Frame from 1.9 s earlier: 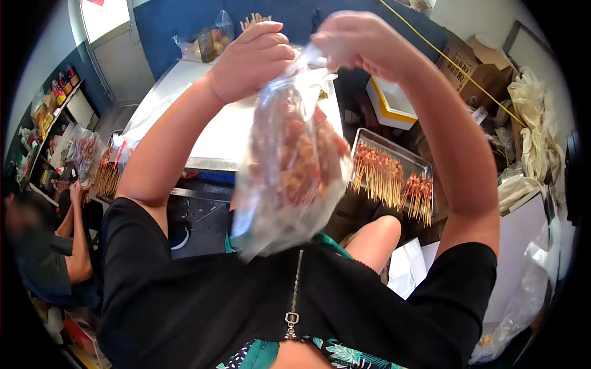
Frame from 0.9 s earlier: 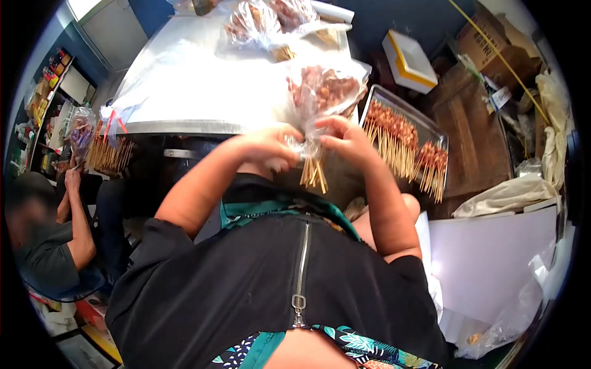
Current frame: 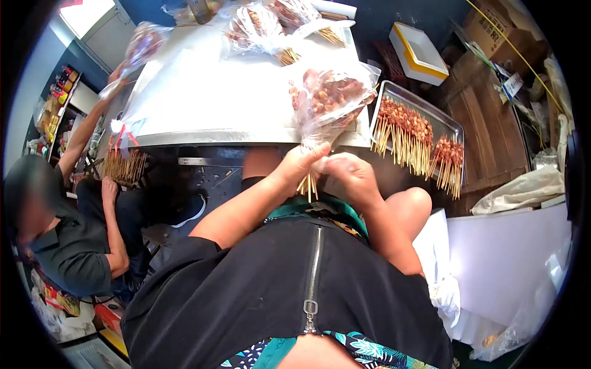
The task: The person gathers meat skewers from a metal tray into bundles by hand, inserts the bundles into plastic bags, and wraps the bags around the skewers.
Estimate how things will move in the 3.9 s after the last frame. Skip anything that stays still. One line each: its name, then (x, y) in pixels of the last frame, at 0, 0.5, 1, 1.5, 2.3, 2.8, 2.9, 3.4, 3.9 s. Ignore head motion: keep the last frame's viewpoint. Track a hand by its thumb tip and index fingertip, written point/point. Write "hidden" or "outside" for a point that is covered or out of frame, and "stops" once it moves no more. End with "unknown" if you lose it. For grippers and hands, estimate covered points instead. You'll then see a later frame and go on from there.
bundle of meat skewers in a plastic bag: (328, 109) (326, 106) (329, 107) (332, 64) (272, 11) (277, 13) stops
empty clear plastic bag: hidden hidden hidden hidden hidden hidden hidden (433, 245) (398, 260)
left hand: (325, 143)/(327, 152) (325, 155)/(324, 150) (333, 159)/(332, 156) (322, 125)/(329, 114) (292, 32)/(280, 29) (287, 73)/(278, 55) (287, 95)/(285, 78) (286, 106)/(290, 95) (289, 106)/(293, 96)
right hand: (331, 163)/(326, 160) (311, 171)/(310, 165) (337, 161)/(332, 164) (289, 190)/(295, 184) (400, 205)/(398, 182) (462, 218)/(456, 216) (477, 229)/(466, 231) (426, 251)/(435, 252) (371, 292)/(372, 293)

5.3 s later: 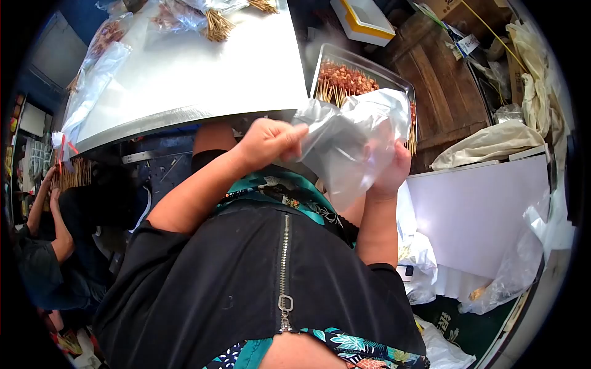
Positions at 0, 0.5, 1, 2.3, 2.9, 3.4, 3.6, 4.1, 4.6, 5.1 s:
empty clear plastic bag: (354, 143) (359, 146) (339, 150) (263, 144) (314, 124) (360, 62) (338, 38) (197, 36) (190, 56) (190, 56)
left hand: (303, 133)/(297, 150) (323, 137)/(319, 136) (317, 142)/(320, 145) (172, 122)/(167, 116) (257, 128)/(240, 41) (210, 10)/outside (203, 34)/(231, 5) (182, 23)/outside (313, 17)/(331, 17) (355, 78)/(358, 77)
right hand: (400, 141)/(381, 128) (391, 146)/(373, 133) (367, 140)/(361, 141) (372, 159)/(364, 164) (404, 112)/(392, 117) (483, 106)/(499, 82) (407, 110)/(407, 78) (195, 94)/(208, 58) (390, 120)/(390, 118) (413, 130)/(413, 134)

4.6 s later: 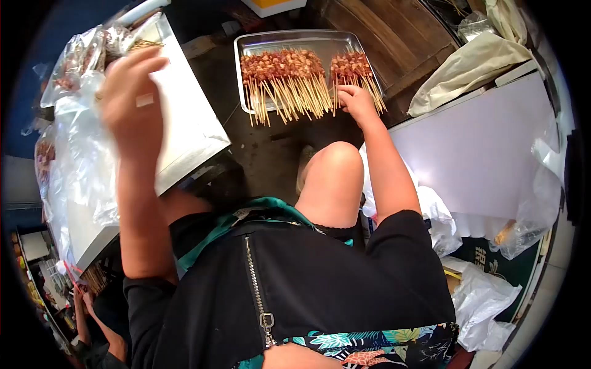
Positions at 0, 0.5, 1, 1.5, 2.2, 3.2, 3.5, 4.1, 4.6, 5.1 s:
bunch of raw meat skewers: (354, 76) (354, 76) (354, 73) (354, 73) (351, 73) (350, 72) (349, 71) (346, 69) stops
left hand: (148, 72)/(162, 56) (270, 72)/(273, 68) (278, 63)/(278, 59) stops
right hand: (339, 91)/(338, 88) (372, 84)/(374, 87) (377, 80)/(379, 82) (373, 85)/(377, 88) (375, 85)/(379, 87) (367, 82)/(371, 88) (364, 85)/(372, 89) (357, 82)/(365, 85) (356, 85)/(361, 88) (350, 83)/(359, 85)

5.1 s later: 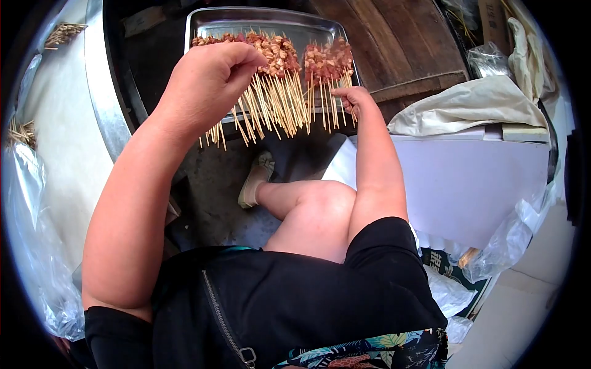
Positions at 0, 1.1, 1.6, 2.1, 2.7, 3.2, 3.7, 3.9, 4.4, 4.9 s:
bunch of raw meat skewers: (330, 71) (328, 69) (329, 70) (328, 67) (328, 66) (325, 66) (325, 65) (323, 64) (318, 61) (325, 61)
left hand: (250, 66)/(256, 61) (214, 15)/(221, 1) (214, 19)/(221, 6) (217, 20)/(224, 8) (218, 21)/(226, 8) stops
right hand: (331, 88)/(342, 92) (332, 87)/(339, 91) (334, 84)/(339, 89) (329, 84)/(335, 88) (328, 87)/(331, 88) (321, 88)/(323, 91) (309, 87)/(318, 89) (313, 88)/(314, 90) (305, 90)/(312, 87) (325, 90)/(335, 85)

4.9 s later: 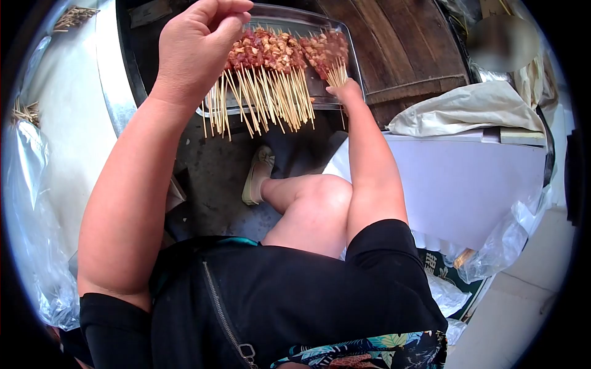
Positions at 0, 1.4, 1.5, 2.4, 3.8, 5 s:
right hand: (328, 88)/(338, 84) (300, 82)/(308, 86) (303, 81)/(310, 84) (305, 81)/(314, 83) (298, 83)/(306, 86) (291, 84)/(293, 87)

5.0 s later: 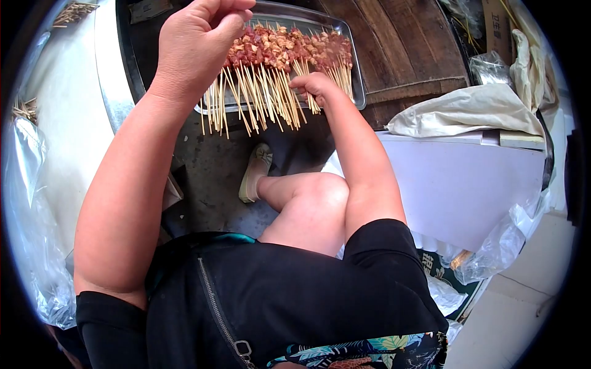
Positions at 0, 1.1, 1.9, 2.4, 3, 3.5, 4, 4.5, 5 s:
right hand: (290, 82)/(292, 85) (292, 82)/(292, 85) (286, 84)/(287, 89) (279, 86)/(284, 90) (274, 80)/(282, 85) (285, 79)/(284, 81) (282, 83)/(287, 86) (284, 84)/(290, 86) (278, 82)/(281, 84)

